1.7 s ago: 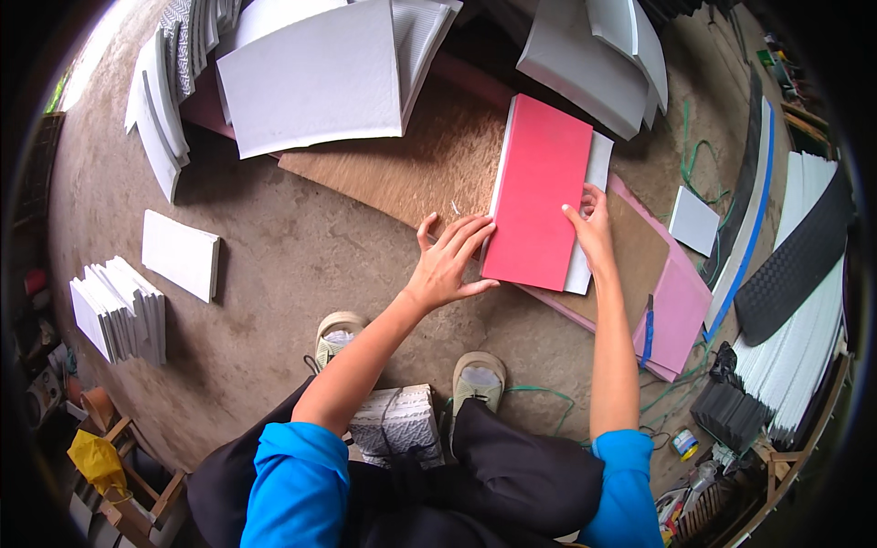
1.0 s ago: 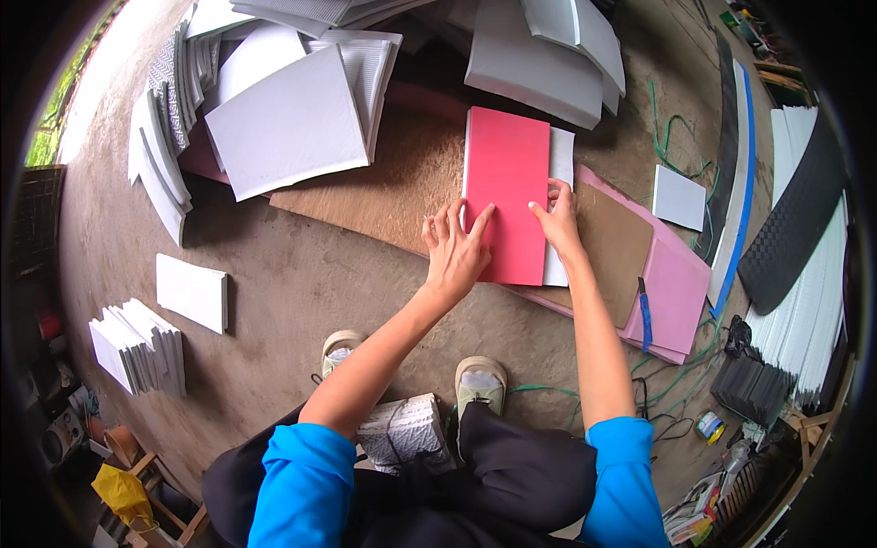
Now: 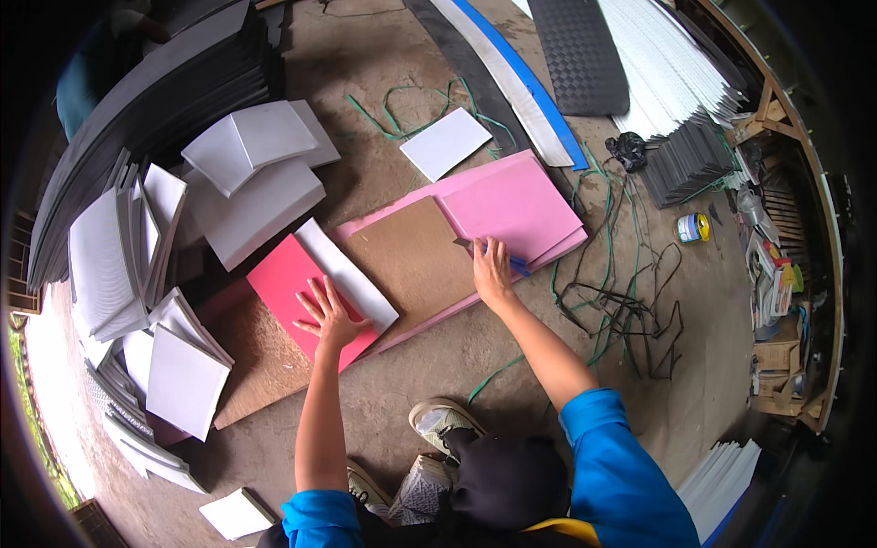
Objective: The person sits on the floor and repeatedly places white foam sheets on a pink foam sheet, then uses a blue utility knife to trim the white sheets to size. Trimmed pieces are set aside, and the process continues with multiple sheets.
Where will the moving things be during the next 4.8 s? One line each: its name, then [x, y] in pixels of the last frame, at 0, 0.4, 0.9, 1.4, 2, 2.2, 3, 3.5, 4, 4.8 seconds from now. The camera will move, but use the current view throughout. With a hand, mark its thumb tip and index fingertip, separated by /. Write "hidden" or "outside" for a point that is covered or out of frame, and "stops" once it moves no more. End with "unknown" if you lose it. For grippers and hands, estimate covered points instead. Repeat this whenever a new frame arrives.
blue utility knife: [496, 256] [477, 254] [335, 263] [331, 259] [308, 254] [309, 249] [409, 357] [402, 345] [312, 248] [354, 301]
left hand: [374, 326]/[324, 279] [364, 325]/[312, 279] [367, 342]/[321, 283] stops
right hand: [480, 259]/[478, 238] [461, 248]/[462, 240] [331, 251]/[335, 257] [331, 246]/[342, 260] [310, 241]/[316, 235] [312, 239]/[319, 242] [399, 345]/[408, 341] [398, 338]/[407, 333] [311, 244]/[319, 241] [346, 291]/[352, 292]

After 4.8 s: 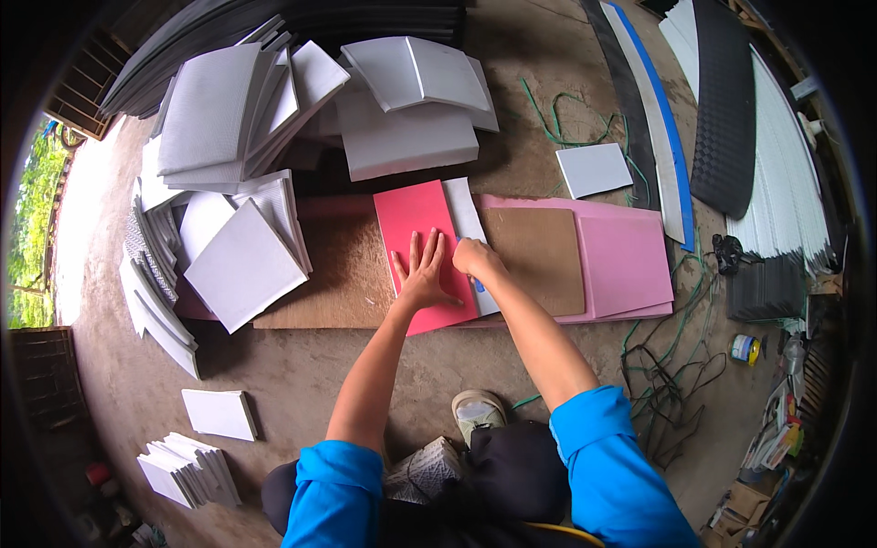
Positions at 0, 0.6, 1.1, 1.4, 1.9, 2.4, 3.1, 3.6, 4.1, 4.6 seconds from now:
red-pink rectangular foam template: [425, 255] [425, 255] [425, 255] [397, 244] stops
blue utility knife: [471, 270] [508, 337] [503, 265] [522, 237] [670, 282] [641, 302] [621, 278] [592, 306] [560, 309] [548, 300]
white foam sheet: [469, 233] [469, 233] [472, 243] [473, 232] [584, 230] [550, 344] [525, 310] [523, 340] [514, 352] [503, 343]
left hand: [458, 311]/[441, 235] [461, 299]/[438, 233] [461, 271]/[433, 232] [432, 255]/[431, 223] [410, 95]/[353, 42] [514, 198]/[502, 100] [539, 228]/[542, 200] [532, 255]/[529, 230] [536, 258]/[527, 244] [525, 259]/[520, 242]
right hand: [461, 256]/[462, 260] [497, 319]/[504, 321] [477, 262]/[496, 256] [504, 233]/[524, 228] [631, 252]/[652, 246] [605, 286]/[623, 276] [606, 278]/[618, 245] [574, 292]/[587, 280] [551, 305]/[558, 311] [545, 293]/[551, 303]

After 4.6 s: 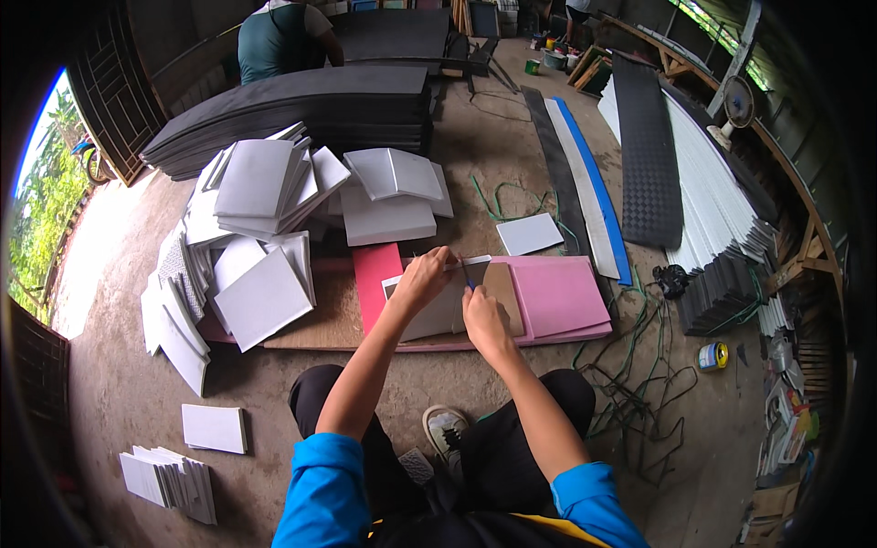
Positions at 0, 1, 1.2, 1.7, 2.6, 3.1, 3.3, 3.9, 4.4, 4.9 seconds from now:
blue utility knife: [470, 290] [473, 333] [495, 271] [455, 306] [454, 297] stops
white foam sheet: [434, 301] [418, 304] [397, 268] [318, 280] [226, 414] [217, 423] stops
white foam sheet: [262, 297] [262, 297] [262, 297] [262, 297] [262, 297] [262, 297] [262, 297] [275, 301] [268, 340] [285, 322]
narrow white foam strip: hidden [490, 277] [487, 262] [475, 265] stops
left hand: [455, 271]/[451, 260] [432, 272]/[431, 261] [367, 234]/[354, 230] [294, 324]/[287, 308] [266, 440]/[251, 441] [254, 446]/[241, 449] [259, 449]/[244, 450] [280, 348]/[275, 352] [271, 369]/[255, 366] [264, 340]/[252, 326]
right hand: [470, 290]/[479, 301] [470, 330]/[471, 338] [488, 270]/[499, 279] [452, 318]/[460, 300] [266, 395]/[259, 388] [253, 405]/[245, 399] [270, 398]/[259, 393] [322, 307]/[335, 294] [387, 309]/[401, 277] [408, 311]/[432, 289]

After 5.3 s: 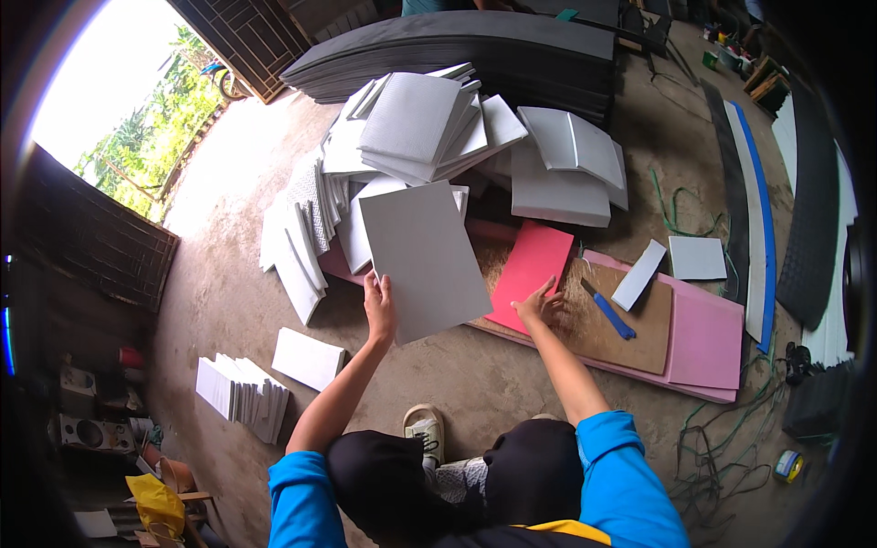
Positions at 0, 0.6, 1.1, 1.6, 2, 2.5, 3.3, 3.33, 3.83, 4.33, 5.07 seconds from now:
red-pink rectangular foam template: [530, 275] [552, 278] [644, 282] [627, 280] [587, 273] [538, 298] [518, 284] [518, 283] [538, 298] stops
white foam sheet: [423, 260] [445, 258] [514, 293] [512, 297] [510, 296] [500, 289] [546, 265] [547, 264] [573, 288] stops
left hand: [381, 278]/[378, 271] [398, 260]/[395, 241] [534, 274]/[537, 274] [491, 301]/[493, 276] [502, 312]/[467, 290] [493, 297]/[484, 267] [504, 323]/[493, 280] [504, 323]/[494, 280] [516, 336]/[516, 299] [505, 369]/[515, 325] [502, 363]/[515, 326]
right hand: [508, 304]/[553, 276] [560, 295]/[571, 282] [661, 303]/[663, 291] [652, 303]/[657, 291] [629, 284]/[631, 256] [569, 317]/[578, 297] [549, 305]/[567, 282] [548, 306]/[568, 284] [561, 323]/[578, 303] stops

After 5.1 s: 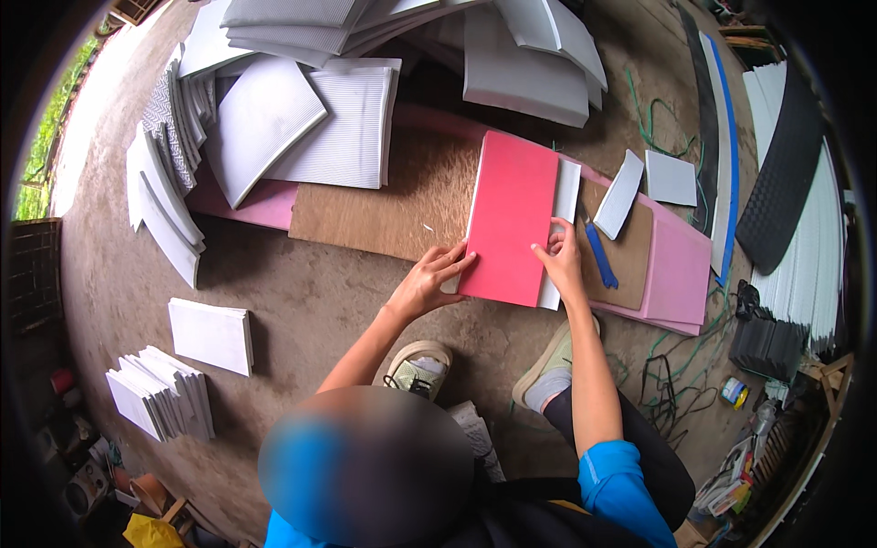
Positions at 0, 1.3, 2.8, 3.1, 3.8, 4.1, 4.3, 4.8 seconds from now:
blue utility knife: [599, 251] [599, 251] [599, 251] [599, 251] [628, 230] [628, 228] [597, 222] [567, 177]
left hand: [459, 298]/[478, 253] [462, 296]/[479, 252] [474, 233]/[469, 186] [489, 235]/[511, 193] [500, 281]/[517, 204] unknown
right hand: [532, 248]/[551, 221] [531, 244]/[549, 215] [525, 245]/[544, 217] [525, 243]/[545, 215] [604, 233]/[594, 238] [600, 218]/[587, 240] [571, 211]/[570, 220] [548, 167]/[545, 179]

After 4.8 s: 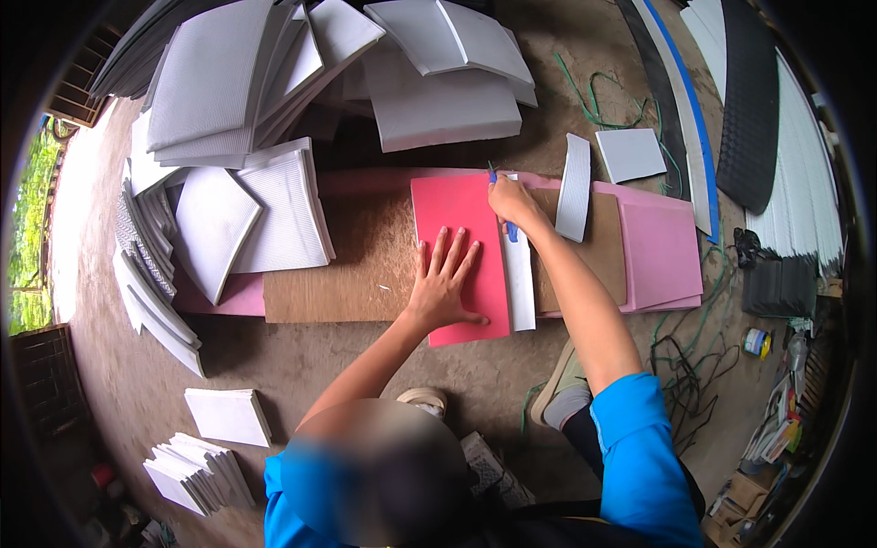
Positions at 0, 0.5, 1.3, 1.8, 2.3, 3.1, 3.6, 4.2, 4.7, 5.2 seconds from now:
red-pink rectangular foam template: [459, 258] [459, 258] [459, 258] [459, 258] [459, 258] [459, 258] [415, 237] [409, 352] stops
blue utility knife: [502, 203] [500, 199] [518, 391] [501, 209] [501, 246] [533, 269] [556, 244] [611, 229] [646, 288] [605, 270]
white foam sheet: [518, 260] [518, 260] [518, 260] [518, 260] [518, 260] [518, 255] [507, 233] [581, 314] [593, 362] [581, 363]
right hand: [493, 189]/[495, 200] [494, 192]/[493, 205] [507, 370]/[509, 382] [497, 192]/[501, 198] [488, 228]/[489, 244] [523, 254]/[540, 249] [533, 232]/[551, 224] [597, 221]/[616, 206] [642, 276]/[638, 258] [593, 279]/[594, 276]

